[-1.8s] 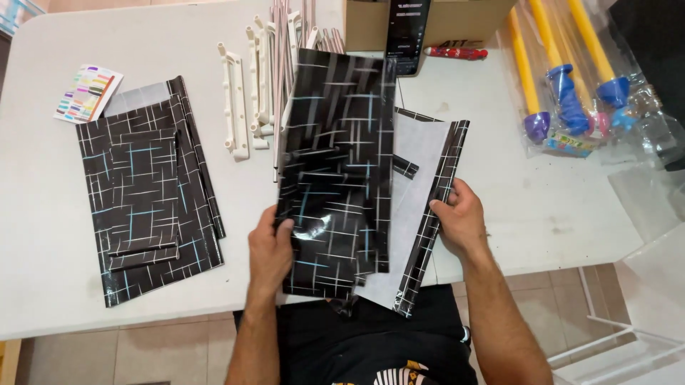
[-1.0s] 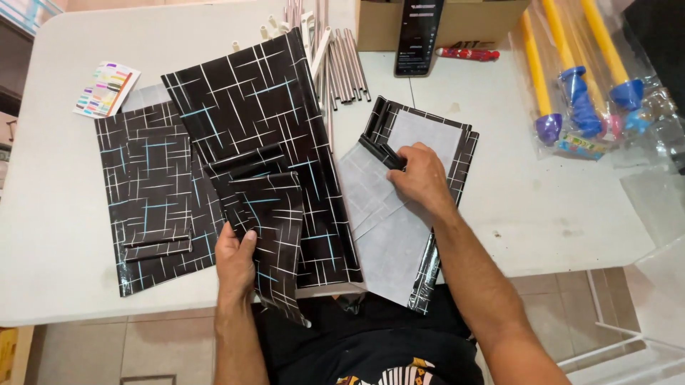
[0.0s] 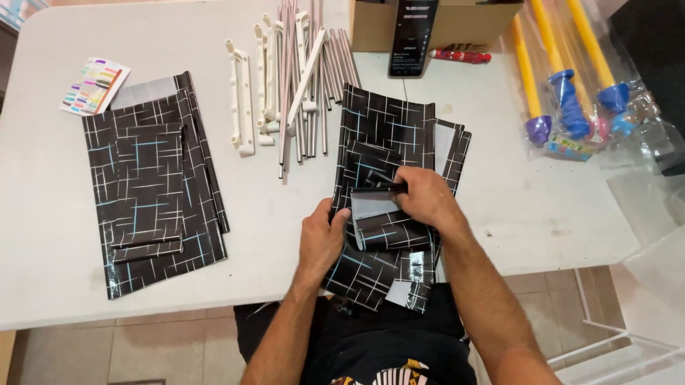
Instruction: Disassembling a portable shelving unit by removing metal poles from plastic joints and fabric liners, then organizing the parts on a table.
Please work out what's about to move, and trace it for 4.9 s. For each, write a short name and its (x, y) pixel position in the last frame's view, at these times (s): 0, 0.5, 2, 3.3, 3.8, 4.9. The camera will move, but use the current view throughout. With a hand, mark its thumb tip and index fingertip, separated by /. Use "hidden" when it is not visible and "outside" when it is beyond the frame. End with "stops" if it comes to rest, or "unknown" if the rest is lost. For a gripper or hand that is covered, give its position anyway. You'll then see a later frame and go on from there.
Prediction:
large black patterned fabric liner: (385, 182) (385, 189) (165, 166) (398, 198) stops
small curled black fabric liner: (385, 219) (386, 201) (518, 186) (566, 204) stops
small black patterned fabric liner: (364, 267) (375, 259) (489, 236) (512, 215) stops
small black patterned fabric liner: (150, 192) (150, 192) (150, 192) (150, 192) (150, 192) (175, 202)
left hand: (348, 214)/(345, 210) (344, 209)/(343, 197) (178, 269)/(143, 248) (360, 221)/(345, 192) (297, 224)/(284, 209) (187, 219)/(135, 215)
right hand: (400, 198)/(399, 190) (396, 182)/(397, 160) (483, 175)/(509, 120) (441, 213)/(464, 189) (448, 236)/(464, 209) (394, 238)/(400, 221)

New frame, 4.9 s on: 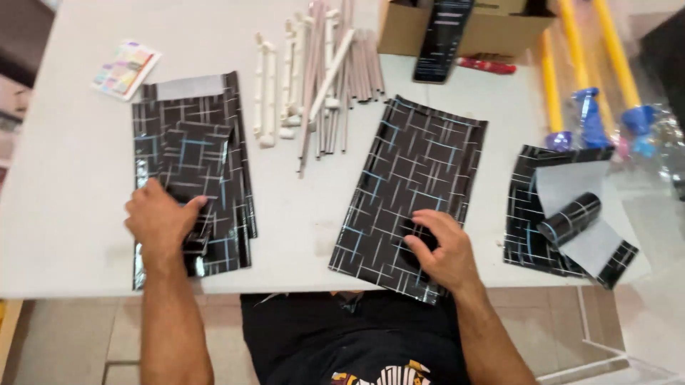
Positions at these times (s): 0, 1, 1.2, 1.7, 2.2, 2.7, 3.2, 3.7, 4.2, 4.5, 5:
small black patterned fabric liner: (195, 182) (197, 180) (174, 191) (342, 209) (514, 183) (552, 156) stops
large black patterned fabric liner: (187, 192) (187, 192) (187, 192) (187, 192) (187, 192) (191, 189) (152, 146) (366, 127) (400, 162) (419, 197) (421, 195)
left hand: (205, 199)/(156, 190) (189, 197)/(181, 195) (203, 226)/(197, 222) (345, 226)/(321, 192) (344, 212)/(334, 195) (176, 221)/(138, 210) (141, 220)/(134, 217) (302, 205)/(295, 174) (348, 204)/(342, 168) (371, 205)/(362, 177) (371, 202)/(371, 174)
right hand: (406, 235)/(413, 220) (409, 240)/(414, 224) (407, 241)/(411, 227) (384, 258)/(387, 239) (542, 219)/(546, 209) (515, 220)/(535, 206) (438, 217)/(446, 201) (438, 220)/(432, 177) (442, 220)/(460, 178) (446, 221)/(472, 191) (443, 218)/(468, 201)

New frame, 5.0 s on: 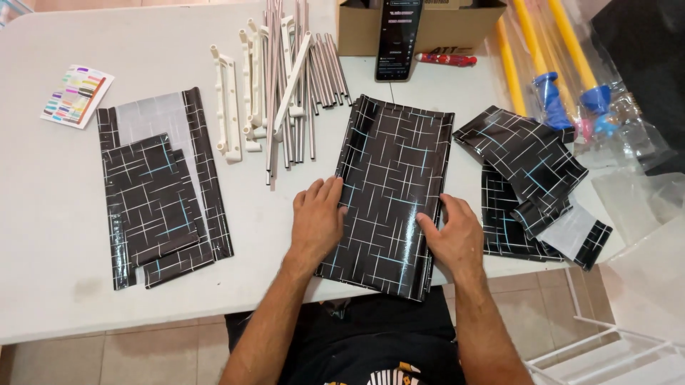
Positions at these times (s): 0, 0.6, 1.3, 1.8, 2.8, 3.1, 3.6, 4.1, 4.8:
small black patterned fabric liners: (152, 209) (147, 210) (162, 203) (348, 241) (537, 156) (530, 159) stops
large black patterned fabric liner: (163, 128) (163, 128) (163, 128) (163, 128) (168, 194) (139, 197) (378, 169) (387, 198) (388, 199)
left hand: (344, 208)/(341, 180) (169, 232)/(127, 221) (154, 238)/(153, 228) (349, 290)/(359, 287) (152, 271)/(113, 267) (106, 267)/(93, 279) (409, 264)/(416, 265) (419, 298)/(409, 259) (347, 246)/(338, 205)
right hand: (417, 218)/(441, 198) (419, 217)/(440, 195) (416, 214)/(436, 194) (386, 247)/(358, 252) (550, 147)/(583, 107) (460, 185)/(471, 163) (455, 195)/(440, 183) (435, 211)/(443, 188) (425, 211)/(445, 188)

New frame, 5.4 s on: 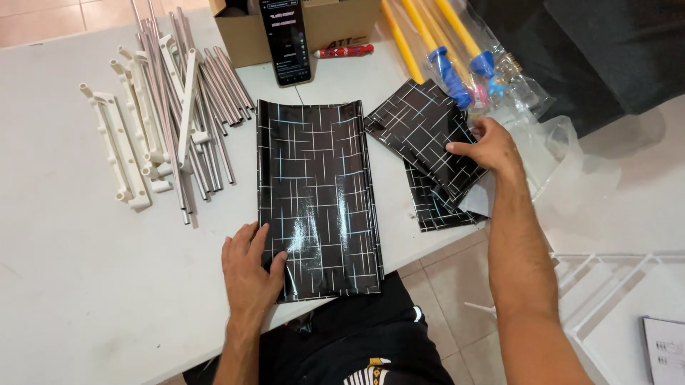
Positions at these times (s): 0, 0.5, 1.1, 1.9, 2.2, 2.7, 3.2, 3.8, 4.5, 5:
small black patterned fabric liners: (433, 137) (427, 139) (422, 141) (449, 106) (386, 126) (311, 170) (308, 169) (306, 158) (306, 157) (355, 120)
left hand: (282, 253)/(265, 226) (283, 255)/(266, 227) (284, 255)/(267, 227) (282, 254)/(265, 227) (282, 255)/(267, 228) (275, 261)/(252, 227) (278, 260)/(284, 245) (303, 260)/(303, 249) (297, 257)/(303, 250) (233, 280)/(242, 268)
right hand: (448, 147)/(475, 122) (421, 175)/(457, 119) (419, 148)/(454, 112) (468, 111)/(481, 96) (419, 106)/(425, 66) (332, 177)/(354, 138) (321, 245)/(315, 197) (330, 198)/(324, 185) (333, 203)/(319, 185) (368, 120)/(370, 108)

